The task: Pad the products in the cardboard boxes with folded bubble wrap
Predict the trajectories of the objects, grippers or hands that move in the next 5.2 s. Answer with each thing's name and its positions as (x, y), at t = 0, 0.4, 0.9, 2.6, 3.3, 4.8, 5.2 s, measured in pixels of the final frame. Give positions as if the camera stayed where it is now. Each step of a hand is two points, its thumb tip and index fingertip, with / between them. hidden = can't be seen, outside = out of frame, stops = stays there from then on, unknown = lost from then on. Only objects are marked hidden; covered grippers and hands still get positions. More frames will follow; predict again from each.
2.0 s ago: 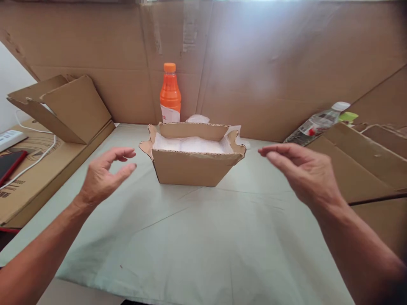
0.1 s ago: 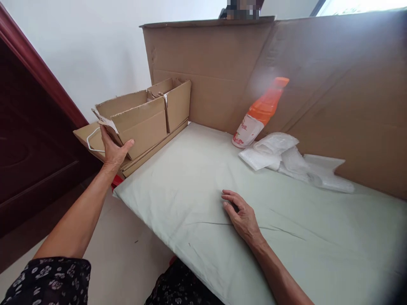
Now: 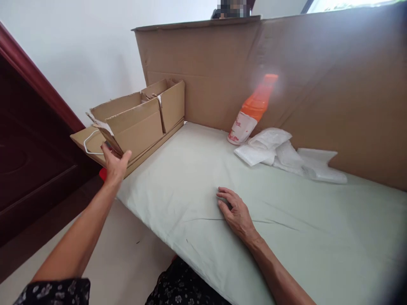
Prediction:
cardboard box lined with white wrap: (129, 125) (171, 146) stops
cardboard box with red snack packets: outside outside outside hidden (293, 175) stops
narrow bubble wrap strip: (320, 165) (320, 165) (320, 165) (335, 172) (325, 253) (322, 273) (331, 251)
left hand: (133, 153)/(112, 139) (219, 203)/(218, 187) (249, 217)/(248, 206) unknown
right hand: (221, 201)/(216, 196) (217, 237)/(213, 223) outside (331, 205)/(315, 192) (394, 288)/(373, 268) (359, 281)/(339, 245) (346, 284)/(335, 263)

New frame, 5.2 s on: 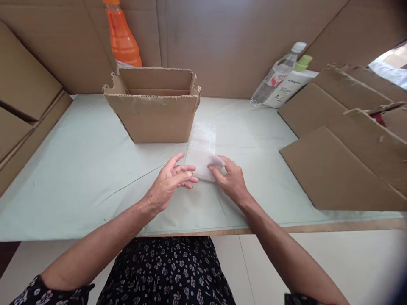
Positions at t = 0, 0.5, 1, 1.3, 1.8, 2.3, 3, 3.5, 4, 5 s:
cardboard box with red snack packets: (155, 108) (155, 108) (155, 108) (155, 108) (155, 108) (155, 108) (155, 108) (161, 118) (158, 159) (162, 154)
narrow bubble wrap strip: (202, 154) (203, 151) (200, 175) (197, 177) (196, 190) (196, 190) (195, 196) (206, 198) (192, 181) (161, 142)
left hand: (193, 174)/(189, 157) (184, 175)/(196, 165) (193, 193)/(194, 195) (186, 191)/(190, 182) (187, 197)/(192, 185) (184, 190)/(187, 174) (180, 177)/(187, 157) (141, 123)/(149, 126) (112, 186)/(123, 186) (112, 191)/(88, 167)
right hand: (211, 168)/(208, 160) (212, 172)/(212, 158) (216, 192)/(206, 186) (209, 202)/(203, 193) (207, 209)/(203, 197) (201, 193)/(201, 181) (202, 198)/(199, 189) (217, 199)/(215, 193) unknown

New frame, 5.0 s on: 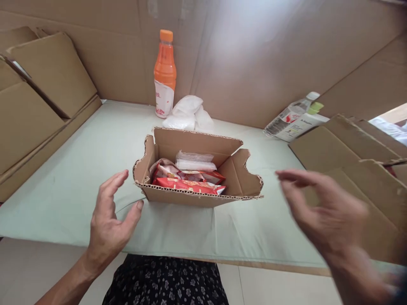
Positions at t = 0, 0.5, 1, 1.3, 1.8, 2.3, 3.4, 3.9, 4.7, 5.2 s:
cardboard box with red snack packets: (194, 174) (225, 172) (150, 164) (131, 145) (99, 92) (93, 86) (99, 87) stops
cardboard box with white and maroon pouch: (375, 203) (375, 203) (375, 203) (375, 203) hidden hidden hidden (253, 177) (164, 136) (168, 133)
left hand: (140, 203)/(127, 177) (185, 195)/(180, 168) (133, 208)/(110, 177) (124, 183)/(93, 151) (105, 123)/(69, 101) (106, 126)/(87, 115) (211, 206)/(217, 197) (187, 196)/(182, 176) (138, 162)/(132, 153) (148, 163)/(140, 154)
right hand: (272, 183)/(269, 171) (239, 194)/(241, 191) (188, 170)/(186, 158) (166, 153)/(168, 140) (150, 157)/(146, 148) (150, 156)/(145, 150) unknown

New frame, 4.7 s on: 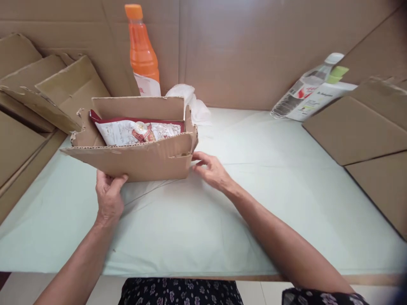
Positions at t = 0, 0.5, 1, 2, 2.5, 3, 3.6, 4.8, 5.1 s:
cardboard box with white and maroon pouch: (139, 144) (150, 137) (150, 138) (145, 142) (145, 142) (150, 142) stops
wide bubble wrap sheet: (182, 94) (175, 92) (178, 92) (235, 161) (237, 179) (234, 189) (231, 200) (230, 222) (231, 223)
left hand: (125, 174)/(117, 163) (137, 172)/(128, 163) (137, 171)/(128, 162) (136, 174)/(125, 168) (138, 176)/(125, 167) (175, 218)/(160, 188) (218, 219)/(199, 187) (219, 221)/(226, 206) (218, 221)/(224, 205)
right hand: (194, 165)/(185, 155) (183, 91)/(183, 88) (188, 93)/(187, 88) (262, 179)/(264, 177) (256, 187)/(255, 174) unknown

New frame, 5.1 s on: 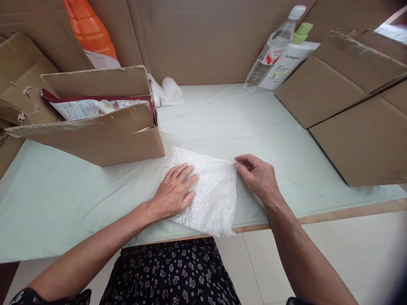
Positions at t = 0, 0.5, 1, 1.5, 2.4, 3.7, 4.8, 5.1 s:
wide bubble wrap sheet: (203, 191) (198, 190) (197, 189) (195, 187) (191, 195) (196, 188) (186, 214) (182, 218)
left hand: (190, 191)/(197, 177) (200, 183)/(202, 165) (186, 201)/(194, 188) (213, 208)/(221, 194) (162, 217)/(168, 198) (145, 170)/(141, 147) (177, 258)/(191, 241) (170, 257)/(182, 248)
right hand: (239, 164)/(236, 161) (203, 180)/(200, 163) (234, 229)/(227, 209) (228, 234)/(218, 233) (236, 216)/(230, 210) (219, 189)/(225, 177) (213, 219)/(215, 198) (211, 238)/(210, 216)

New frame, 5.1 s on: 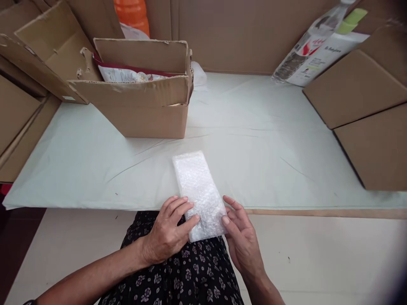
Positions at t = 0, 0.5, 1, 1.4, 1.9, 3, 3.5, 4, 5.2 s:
cardboard box with white and maroon pouch: (140, 91) (140, 91) (140, 91) (140, 91) (140, 91) (140, 91) (140, 94) (140, 91) (199, 104)
wide bubble wrap sheet: (199, 195) (196, 188) (198, 182) (196, 180) (199, 182) (199, 191) outside (123, 91) (171, 105)
left hand: (186, 224)/(199, 218) (184, 212)/(191, 204) (184, 191)/(187, 178) (184, 191)/(185, 176) (186, 184)/(190, 173) (172, 170)/(172, 142) (116, 116)/(122, 113) (116, 115)/(121, 111) (159, 152)/(139, 122)
right hand: (227, 213)/(225, 197) (210, 211)/(208, 189) (213, 199)/(213, 184) (201, 205)/(191, 195) (204, 193)/(202, 178) (203, 189)/(203, 186) (149, 28)/(148, 4) (147, 96)/(146, 93) (212, 121)/(217, 114)

